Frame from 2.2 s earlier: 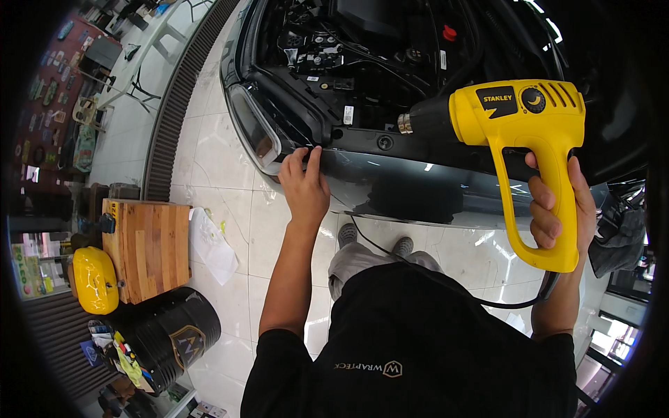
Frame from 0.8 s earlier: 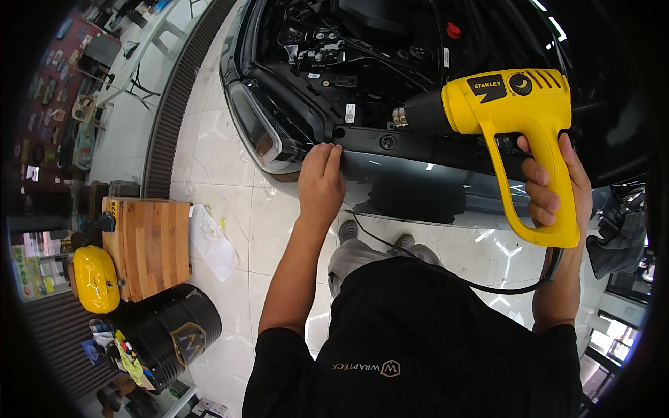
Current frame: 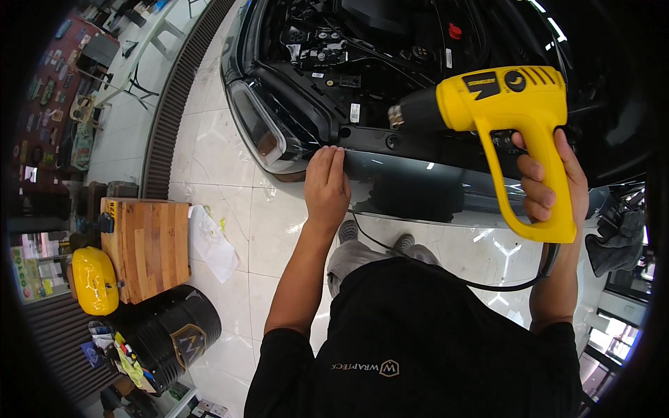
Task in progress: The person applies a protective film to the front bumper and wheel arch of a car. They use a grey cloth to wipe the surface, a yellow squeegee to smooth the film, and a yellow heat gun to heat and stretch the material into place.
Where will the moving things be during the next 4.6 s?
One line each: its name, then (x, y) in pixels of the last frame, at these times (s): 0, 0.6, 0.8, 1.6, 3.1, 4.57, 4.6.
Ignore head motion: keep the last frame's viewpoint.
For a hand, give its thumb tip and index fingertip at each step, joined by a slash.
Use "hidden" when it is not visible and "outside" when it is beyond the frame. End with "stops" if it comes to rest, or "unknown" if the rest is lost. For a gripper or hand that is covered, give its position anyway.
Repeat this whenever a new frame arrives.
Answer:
yellow Stanley heat gun: (514, 107) (553, 125) (551, 126) (541, 122) (475, 107) (604, 239) (604, 239)
left hand: (336, 168)/(340, 149) (330, 167)/(337, 151) (336, 168)/(344, 149) (335, 162)/(347, 145) (319, 171)/(320, 152) (403, 178)/(420, 158) (405, 177)/(421, 157)
right hand: (562, 132)/(521, 136) (593, 164)/(559, 154) (593, 164)/(558, 154) (589, 162)/(549, 154) (530, 130)/(488, 139) (616, 292)/(596, 266) (616, 290)/(597, 265)

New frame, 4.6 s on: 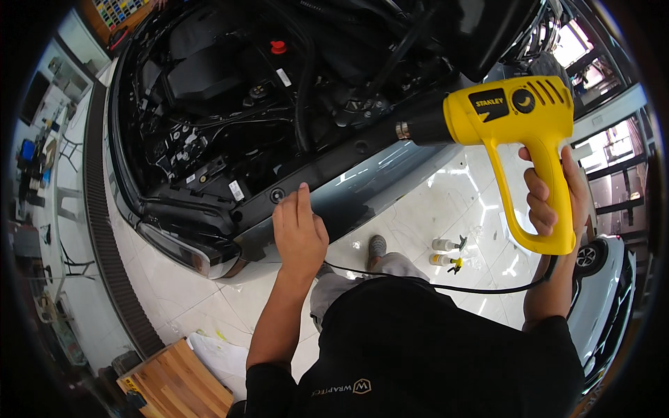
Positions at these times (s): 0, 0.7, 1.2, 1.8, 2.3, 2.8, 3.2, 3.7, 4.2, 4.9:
yellow Stanley heat gun: (516, 121) (496, 103) (562, 143) (583, 200) (545, 135) (487, 91) (474, 86) (475, 99) (390, 279) (465, 362)
left hand: (306, 213)/(305, 189) (287, 251)/(282, 241) (384, 163)/(379, 147) (501, 119)/(499, 110) (458, 167)/(455, 171) (384, 216)/(380, 220) (340, 214)/(337, 205) (379, 215)/(370, 212) (423, 389)/(426, 386) (427, 405)/(428, 408)
right hand: (565, 149)/(526, 149) (536, 113)/(508, 127) (586, 176)/(566, 165) (589, 226)/(579, 214) (566, 153)/(549, 152) (524, 103)/(502, 108) (525, 100)/(494, 105) (515, 118)/(481, 110) (450, 243)/(411, 256) (536, 347)/(487, 349)

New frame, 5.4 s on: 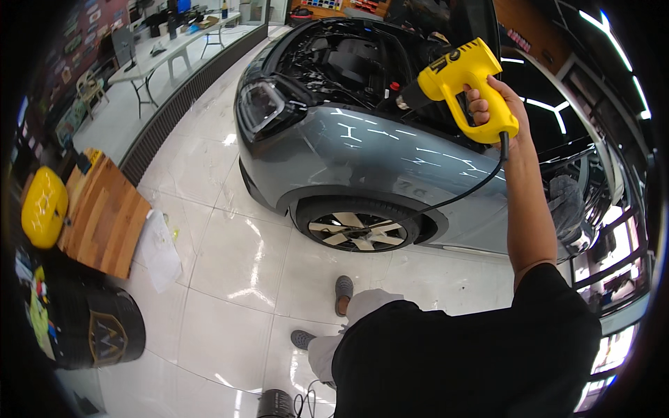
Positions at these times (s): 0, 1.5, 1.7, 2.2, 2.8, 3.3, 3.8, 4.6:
yellow Stanley heat gun: (462, 73) (549, 173) (549, 173) (547, 174) (525, 144) (509, 138) (552, 171) (558, 163)
neon yellow microfiber cloth: hidden (410, 130) (413, 129) (396, 141) (380, 133) (317, 139) (430, 140) (439, 154)
left hand: outside (416, 158)/(415, 154) (415, 154)/(413, 147) (373, 141)/(373, 136) (383, 146)/(380, 140) (308, 133)/(304, 131) (424, 157)/(423, 151) (427, 163)/(426, 156)
right hand: (490, 88)/(470, 95) (564, 198)/(553, 189) (564, 200)/(554, 190) (565, 202)/(553, 191) (550, 170)/(531, 161) (539, 158)/(514, 153) (570, 193)/(553, 184) (571, 182)/(558, 174)

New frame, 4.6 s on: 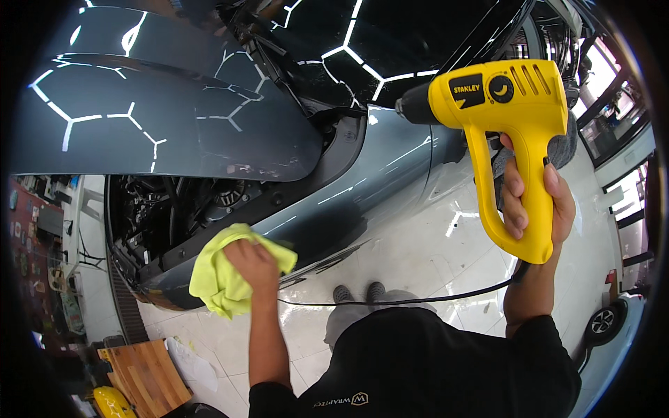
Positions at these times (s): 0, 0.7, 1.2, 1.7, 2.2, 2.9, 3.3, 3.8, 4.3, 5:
yellow Stanley heat gun: (500, 108) (470, 78) (527, 135) (536, 148) (560, 168) (582, 205) (573, 199) (544, 151) (533, 145) (524, 124)
neon yellow microfiber cloth: (230, 271) (326, 206) (347, 185) (365, 174) (374, 160) (374, 154) (354, 158) (356, 156) (347, 164) (348, 158)
left hand: (255, 245)/(246, 238) (369, 161)/(363, 155) (402, 162)/(398, 149) (415, 156)/(415, 147) (427, 144)/(424, 132) (417, 138)/(413, 130) (399, 132)/(394, 127) (400, 132)/(394, 125) (367, 119)/(361, 117) (382, 130)/(376, 126)
right hand: (556, 163)/(510, 140) (516, 118)/(478, 107) (557, 185)/(524, 163) (557, 199)/(528, 174) (574, 225)/(549, 190) (572, 260)/(560, 226) (573, 251)/(556, 207) (571, 202)/(540, 187) (560, 195)/(530, 176) (549, 172)/(516, 147)

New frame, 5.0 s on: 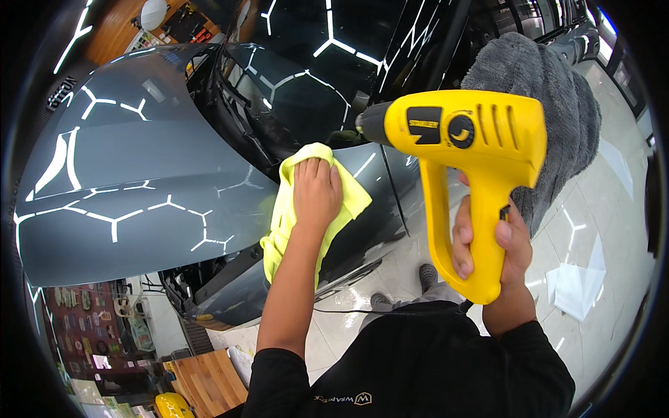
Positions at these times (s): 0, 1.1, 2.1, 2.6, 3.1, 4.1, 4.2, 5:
yellow Stanley heat gun: (468, 144) (506, 171) (419, 129) (375, 126) (425, 119) (474, 148) (473, 145) (321, 214)
neon yellow microfiber cloth: (303, 209) (311, 199) (297, 219) (294, 230) (296, 217) (319, 214) (324, 215) (265, 279)
left hand: (335, 171)/(329, 167) (358, 159)/(354, 152) (335, 171)/(324, 162) (329, 183)/(315, 176) (324, 161)/(313, 157) (382, 159)/(376, 147) (384, 166)/(377, 152) (305, 252)/(293, 246)
right hand: (507, 223)/(466, 180) (538, 262)/(501, 232) (474, 191)/(426, 164) (417, 178)/(387, 166) (464, 196)/(431, 164) (521, 229)/(486, 192) (517, 227)/(483, 186) (368, 295)/(352, 244)

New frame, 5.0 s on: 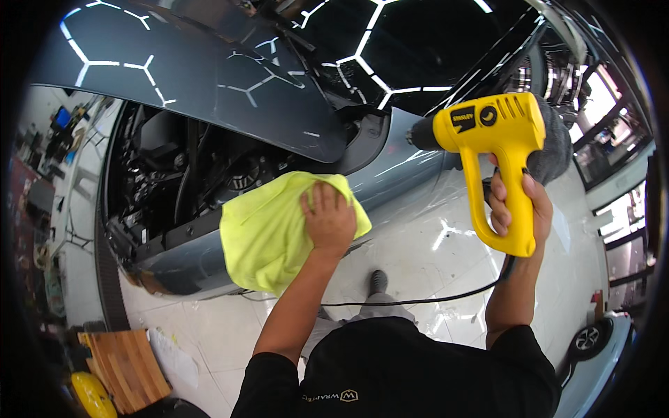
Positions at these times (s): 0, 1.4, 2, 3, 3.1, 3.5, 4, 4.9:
yellow Stanley heat gun: (491, 131) (511, 132) (308, 261) (133, 317) (136, 317) (190, 337) (226, 336) (286, 364)
neon yellow microfiber cloth: (280, 228) (317, 215) (168, 285) (163, 321) (156, 314) (159, 312) (205, 321) (143, 278)
left hand: (344, 203)/(332, 193) (381, 196)/(371, 181) (177, 257)/(156, 256) (147, 313)/(155, 306) (145, 309)/(154, 302) (156, 295)/(167, 294) (194, 315)/(206, 313) (166, 273)/(158, 262)
right hand: (529, 177)/(494, 160) (553, 181)/(523, 161) (372, 356)/(335, 287) (145, 357)/(150, 326) (151, 362)/(155, 329) (207, 379)/(208, 349) (249, 369)/(249, 353) (278, 383)/(283, 374)

